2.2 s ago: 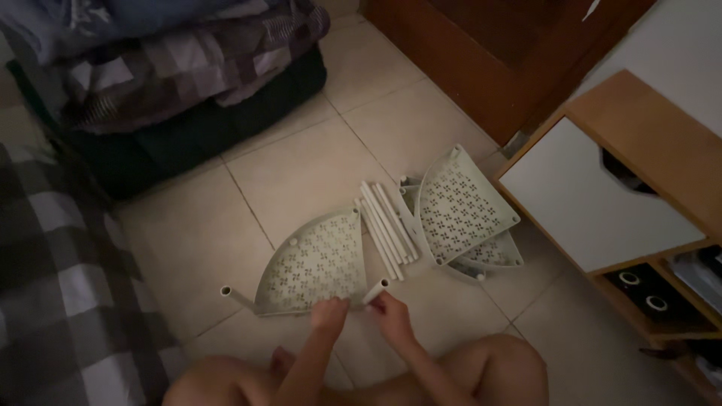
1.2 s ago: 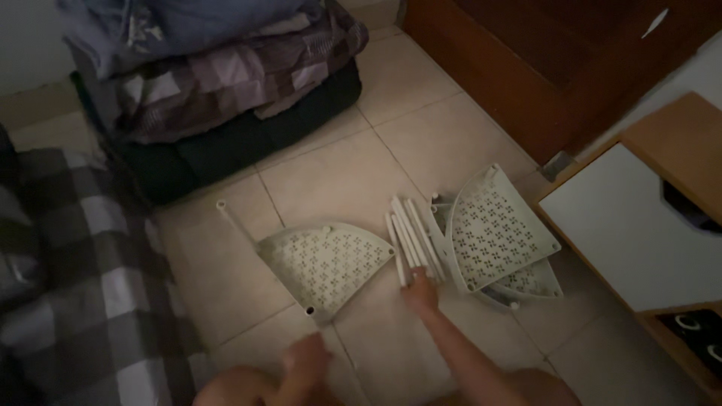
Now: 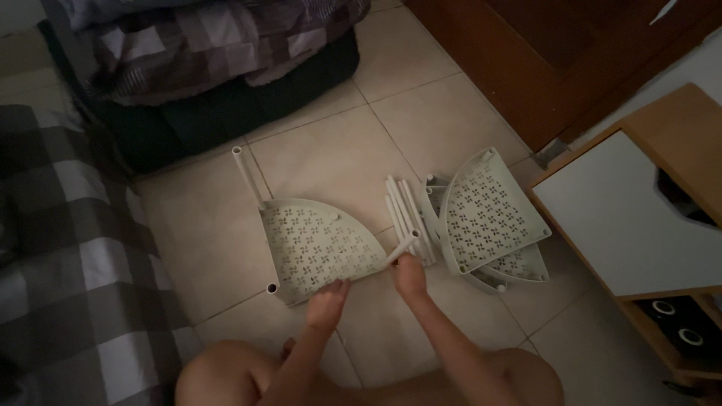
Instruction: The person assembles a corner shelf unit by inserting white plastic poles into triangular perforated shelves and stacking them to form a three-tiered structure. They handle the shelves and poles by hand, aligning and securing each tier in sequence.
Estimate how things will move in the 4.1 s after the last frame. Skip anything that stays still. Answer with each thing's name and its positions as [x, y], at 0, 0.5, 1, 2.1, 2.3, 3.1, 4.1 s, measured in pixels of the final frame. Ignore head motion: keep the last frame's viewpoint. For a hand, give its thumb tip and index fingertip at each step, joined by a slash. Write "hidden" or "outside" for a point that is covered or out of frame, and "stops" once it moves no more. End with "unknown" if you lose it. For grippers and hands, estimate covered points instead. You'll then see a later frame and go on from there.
triangular perforated plastic shelf: [319, 248] [323, 249] [339, 267] [331, 252] [335, 252] [334, 249] [345, 313]
triangular perforated plastic shelf: [490, 214] [490, 214] [490, 214] [490, 214] [490, 214] [486, 211] [373, 198]
white plastic pole: [249, 177] [266, 167] [310, 173] [312, 157] [317, 157] [308, 156] [291, 155]
white plastic pole: [278, 293] [270, 275] [275, 268] [259, 255] [264, 257] [271, 251] [253, 286]
white plastic pole: [402, 248] [402, 261] [412, 300] [385, 295] [389, 298] [397, 280] [392, 317]
left hand: [338, 295]/[345, 282] [341, 304]/[344, 279] [351, 337]/[347, 307] [336, 323]/[328, 299] [344, 317]/[333, 294] [346, 323]/[336, 291] [305, 253]/[318, 239]
right hand: [390, 263]/[392, 259] [393, 276]/[392, 275] [397, 317]/[400, 309] [413, 248]/[410, 236] [428, 240]/[432, 232] [482, 257]/[490, 257] [537, 241]/[502, 233]

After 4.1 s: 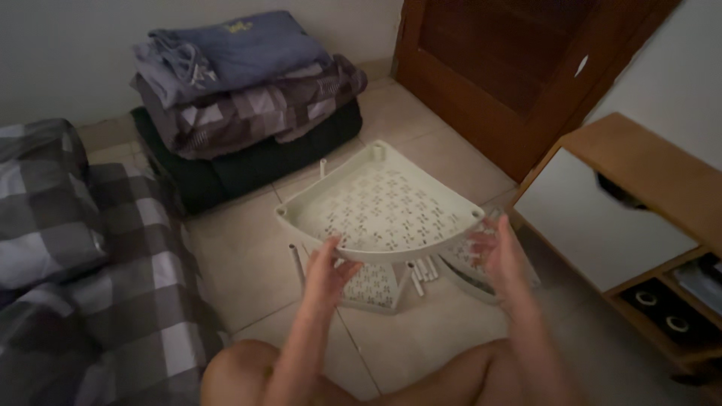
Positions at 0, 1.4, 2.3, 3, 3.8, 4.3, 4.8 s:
triangular perforated plastic shelf: [367, 284] [336, 257] [337, 291] [333, 289] [373, 256] [383, 248] [374, 277]
triangular perforated plastic shelf: [381, 206] [415, 191] [347, 213] [348, 215] [354, 205] [347, 218] [316, 225]
white plastic pole: [298, 265] [289, 231] hidden hidden hidden hidden hidden
white plastic pole: [403, 284] [356, 288] [297, 294] [296, 293] [303, 279] [296, 274] hidden
left hand: [335, 235]/[343, 233] [362, 295]/[360, 285] [304, 287]/[303, 280] [314, 290]/[297, 267] [365, 257]/[338, 228] [359, 257]/[365, 242] [367, 280]/[365, 252]
right hand: [503, 218]/[481, 222] [457, 218]/[466, 208] [370, 236]/[398, 229] [371, 237]/[401, 229] [434, 214]/[441, 207] [413, 210]/[414, 200] [395, 273]/[400, 270]

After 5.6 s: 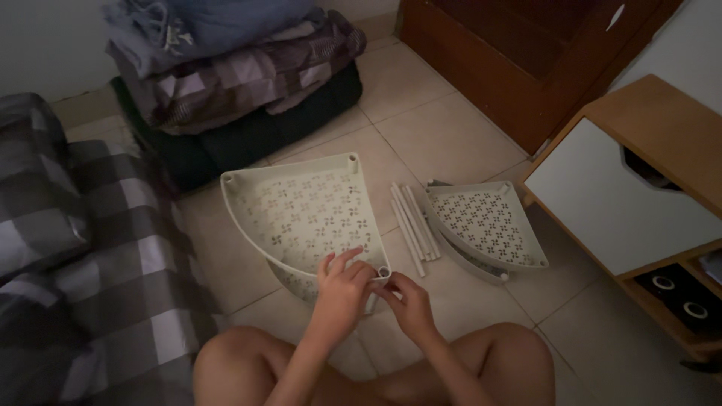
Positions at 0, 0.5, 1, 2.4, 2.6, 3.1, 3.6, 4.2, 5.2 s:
triangular perforated plastic shelf: [299, 285] [294, 286] [339, 279] [310, 278] [304, 275] [295, 259] [293, 247] [283, 267] [280, 272]
triangular perforated plastic shelf: [309, 217] [317, 211] [333, 201] [320, 205] [317, 202] stops
white plastic pole: [371, 300] hidden hidden [270, 285] [267, 278] [262, 266] [263, 262] [255, 271] [253, 272]
white plastic pole: hidden hidden [395, 246] [380, 269] [376, 267] [370, 262] stops
white plastic pole: hidden hidden hidden hidden hidden hidden [404, 232] [448, 169] [407, 193]
left hand: [372, 285]/[374, 276] [355, 300]/[358, 264] [300, 278]/[310, 249] [376, 248]/[383, 240] [371, 247]/[375, 239] [363, 254]/[369, 244] stops
right hand: [377, 288]/[381, 282] [348, 317]/[354, 306] [406, 266]/[413, 248] [386, 251]/[392, 246] [381, 252]/[390, 247] [421, 268]/[427, 265] [416, 270]/[423, 259] [398, 228]/[397, 213] [384, 245]/[392, 232]

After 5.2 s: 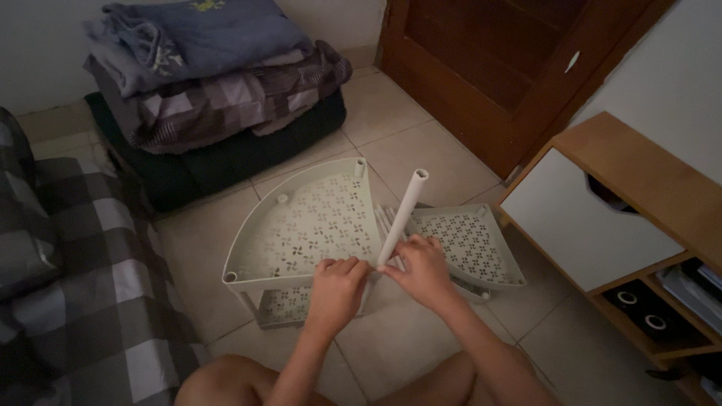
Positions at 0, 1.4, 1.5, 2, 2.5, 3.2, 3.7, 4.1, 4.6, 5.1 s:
triangular perforated plastic shelf: [288, 304] hidden hidden [343, 282] [319, 294] [291, 314] [318, 288] [350, 271] [344, 272] [339, 273]
triangular perforated plastic shelf: [311, 229] [308, 241] [306, 242] [289, 243] [281, 235] [278, 236] [293, 215] [290, 212] [281, 225] [287, 210]
white plastic pole: [367, 293] hidden hidden [316, 318] [272, 319] [257, 327] [250, 286] [257, 276] hidden hidden
white plastic pole: hidden hidden hidden hidden [368, 249] [366, 266] hidden hidden hidden hidden
white plastic pole: [402, 219] [368, 278] [371, 276] [276, 288] [213, 271] [196, 260] [181, 209] [166, 222] [158, 211] [150, 200]
white plastic pole: hidden [392, 239] [395, 232] [450, 170] [402, 176] [385, 185] [382, 200] [370, 212] [363, 264] [330, 260]
white plastic pole: hidden hidden hidden hidden hidden hidden hidden hidden [387, 243] [387, 221]
left hand: [362, 277]/[365, 270] [355, 296]/[358, 292] [354, 295]/[350, 294] [289, 314]/[285, 302] [254, 312]/[235, 308] [349, 260]/[352, 251] [344, 263]/[345, 257] [342, 260]/[340, 255] [332, 282]/[336, 278] [313, 281]/[314, 273]
right hand: [380, 271]/[387, 257] [403, 265]/[407, 260] [400, 260]/[405, 255] [404, 197]/[405, 188] [378, 217]/[382, 208] [371, 233]/[376, 220] [369, 248]/[379, 237] [412, 231]/[413, 227] [400, 270]/[398, 265] [389, 246]/[390, 231]

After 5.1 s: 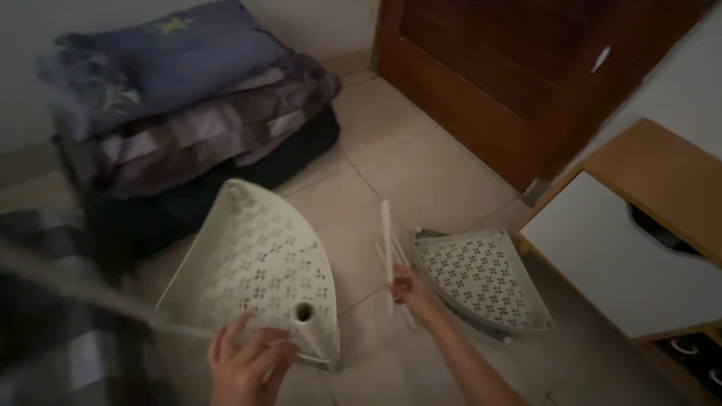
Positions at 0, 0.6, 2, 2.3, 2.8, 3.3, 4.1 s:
triangular perforated plastic shelf: [320, 347] [262, 340] [289, 340] [285, 341] [296, 341] [342, 311] [305, 321]
triangular perforated plastic shelf: [257, 271] [245, 259] [277, 271] [276, 272] [277, 273] [273, 283] [277, 273]
white plastic pole: hidden hidden [363, 308] [368, 309] [371, 311] [387, 303] hidden
white plastic pole: hidden [295, 398] outside outside outside hidden hidden
white plastic pole: [73, 284] [66, 250] [217, 160] [221, 161] [228, 160] [224, 154] hidden
white plastic pole: [310, 330] [262, 347] [34, 353] [30, 350] [41, 348] [98, 368] outside
white plastic pole: [388, 257] [409, 238] [403, 184] [392, 188] [398, 189] [383, 195] hidden
left hand: [289, 359]/[289, 352] [324, 304]/[303, 269] [326, 339]/[328, 332] [326, 345]/[324, 340] [323, 346]/[324, 341] [327, 346]/[328, 338] [436, 263]/[416, 240]
right hand: [391, 287]/[392, 268] [392, 279]/[391, 266] [385, 234]/[393, 212] [377, 249]/[384, 234] [379, 252]/[389, 234] [491, 330]/[499, 306] [542, 327]/[555, 308]

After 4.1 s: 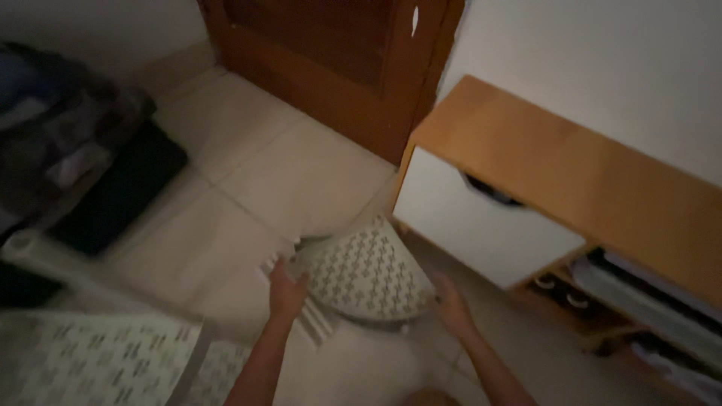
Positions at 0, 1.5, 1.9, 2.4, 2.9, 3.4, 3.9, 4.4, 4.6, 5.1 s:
triangular perforated plastic shelf: [363, 274] [44, 307] hidden outside outside outside outside outside outside outside
white plastic pole: hidden outside outside outside outside outside outside outside outside [68, 313]
right hand: [426, 296]/[435, 272] [461, 142]/[431, 148] outside outside/[14, 147] outside/[23, 148] outside/[47, 161] outside/[62, 138] outside/[39, 154] outside/[26, 157] [17, 164]/[54, 163]

